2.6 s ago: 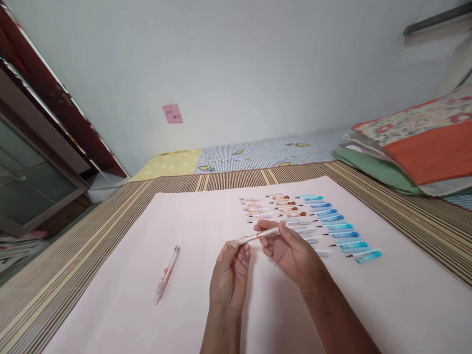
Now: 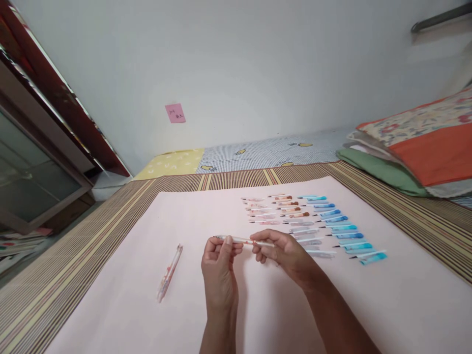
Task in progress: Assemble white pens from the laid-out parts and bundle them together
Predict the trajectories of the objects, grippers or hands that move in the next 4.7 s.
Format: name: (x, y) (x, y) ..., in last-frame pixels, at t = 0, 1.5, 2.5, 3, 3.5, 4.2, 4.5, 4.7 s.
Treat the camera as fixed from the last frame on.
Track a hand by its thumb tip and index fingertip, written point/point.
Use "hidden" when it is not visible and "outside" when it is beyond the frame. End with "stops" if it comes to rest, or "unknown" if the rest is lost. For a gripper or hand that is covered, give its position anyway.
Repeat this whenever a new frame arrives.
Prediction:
white pen with peach pattern: (245, 242) (176, 259) (218, 254) (170, 250) (175, 256) stops
left hand: (231, 236)/(225, 244) (181, 263)/(177, 270) (217, 250)/(219, 254) (174, 257)/(171, 262) (179, 269)/(179, 269) (173, 267)/(174, 266) stops
right hand: (263, 247)/(252, 238) (248, 264)/(249, 270) (234, 288)/(225, 270) (241, 272)/(237, 261) (242, 266)/(239, 261) stops

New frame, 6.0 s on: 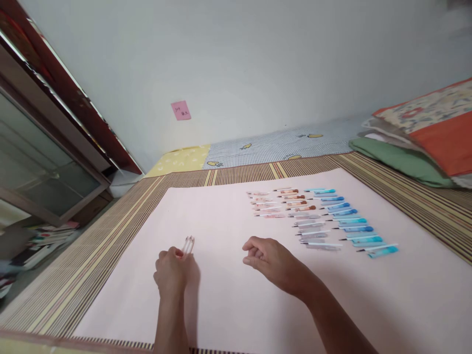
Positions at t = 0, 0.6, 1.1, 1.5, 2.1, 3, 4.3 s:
white pen with peach pattern: (184, 249) hidden hidden hidden (177, 261) stops
white pen with peach pattern: (190, 250) hidden hidden hidden hidden (184, 263) (184, 263)
pink patterned white pen barrel: (275, 216) (275, 216) (267, 215) (267, 220) (269, 234) (263, 232) hidden
thin pen refill: hidden (263, 216) (261, 215) (262, 221) (262, 230) (254, 231) (255, 232)
left hand: (185, 253)/(182, 256) (199, 231)/(198, 232) (192, 231)/(194, 234) (197, 231)/(199, 235) (207, 231)/(209, 237) (246, 239)/(242, 232) (248, 238)/(244, 236)
right hand: (247, 259)/(244, 256) (293, 228)/(289, 232) (271, 215)/(267, 216) (271, 221)/(267, 219) (275, 229)/(271, 234) (259, 233)/(257, 230) (260, 231)/(255, 230)

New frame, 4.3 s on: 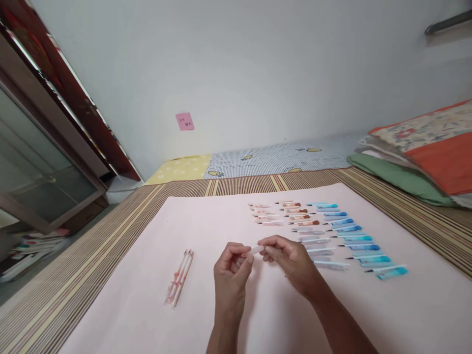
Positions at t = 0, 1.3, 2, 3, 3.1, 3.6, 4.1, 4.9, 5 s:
white pen grip section: (254, 251) (243, 262) (244, 260) (237, 246) (239, 246) (244, 248) stops
left hand: (254, 255)/(249, 252) (242, 264)/(244, 265) (242, 261)/(247, 264) (235, 250)/(231, 246) (237, 250)/(233, 246) (242, 252)/(238, 246) (243, 253)/(240, 246) (239, 248)/(238, 254) (239, 248)/(239, 254)
right hand: (265, 246)/(260, 245) (272, 244)/(269, 245) (271, 245)/(269, 247) (275, 255)/(264, 253) (275, 256)/(262, 253) (268, 253)/(263, 257) (264, 253)/(260, 257) (268, 241)/(263, 246) (267, 242)/(262, 248)

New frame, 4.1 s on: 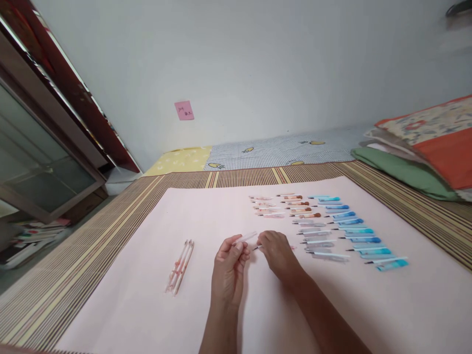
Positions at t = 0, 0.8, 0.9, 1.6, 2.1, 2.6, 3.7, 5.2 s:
pink patterned white pen barrel: hidden hidden hidden hidden (279, 250) (278, 248) (294, 217) (292, 228)
white pen grip section: (246, 238) (245, 238) (246, 238) (254, 250) (259, 246) (244, 237) (251, 240) (261, 239)
thin pen refill: (259, 247) (265, 233) (265, 235) (265, 251) (275, 244) (253, 232) (266, 230) hidden
left hand: (244, 243)/(240, 237) (240, 239)/(239, 245) (240, 239)/(239, 244) (250, 243)/(248, 254) (254, 245)/(253, 248) (239, 242)/(238, 240) (251, 243)/(248, 239) (254, 240)/(253, 247)
right hand: (264, 244)/(260, 248) (269, 233)/(264, 237) (268, 233)/(263, 239) (266, 241)/(272, 250) (289, 220)/(280, 226) (291, 249)/(287, 251) (300, 211)/(294, 212) (275, 233)/(272, 234)

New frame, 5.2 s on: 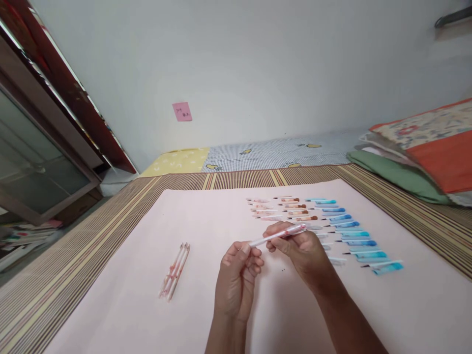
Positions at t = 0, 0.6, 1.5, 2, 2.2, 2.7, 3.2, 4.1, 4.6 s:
pink patterned white pen barrel: (289, 232) (281, 227) (285, 227) (284, 228) (285, 227) (285, 227) (283, 229) (278, 232) (282, 229)
left hand: (250, 244)/(250, 251) (266, 254)/(262, 248) (256, 242)/(260, 251) (259, 246)/(257, 243) (256, 246)/(260, 255) (256, 245)/(260, 254) (257, 245)/(260, 258) (255, 245)/(253, 247) (251, 242)/(255, 255)
right hand: (271, 237)/(269, 237) (270, 226)/(269, 237) (269, 227)/(268, 233) (270, 226)/(268, 233) (269, 228)/(268, 233) (268, 227)/(266, 232) (269, 228)/(267, 236) (263, 232)/(260, 238) (256, 240)/(252, 237)

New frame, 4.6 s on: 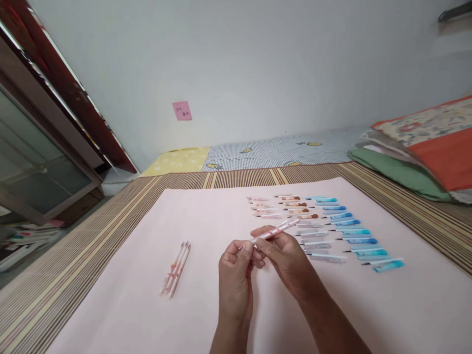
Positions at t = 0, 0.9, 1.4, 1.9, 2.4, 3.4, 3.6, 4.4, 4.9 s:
pink patterned white pen barrel: (282, 227) (295, 238) (303, 243) (302, 243) (294, 233) (280, 235) (282, 233) (290, 238) (220, 293)
white pen grip section: (257, 239) (259, 230) (267, 228) (264, 229) (255, 235) (245, 241) (248, 241) (251, 240) (214, 260)
left hand: (251, 241)/(255, 253) (215, 238)/(217, 239) (223, 238)/(226, 240) (222, 238)/(224, 239) (230, 238)/(233, 241) (237, 240)/(237, 251) (240, 241)/(240, 252) (217, 235)/(221, 233) (102, 264)/(98, 266)
right hand: (256, 238)/(252, 235) (263, 233)/(262, 229) (268, 230)/(269, 229) (266, 231)/(268, 230) (262, 233)/(262, 235) (260, 237)/(259, 235) (262, 235)/(261, 236) (257, 238)/(259, 240) (222, 273)/(210, 276)

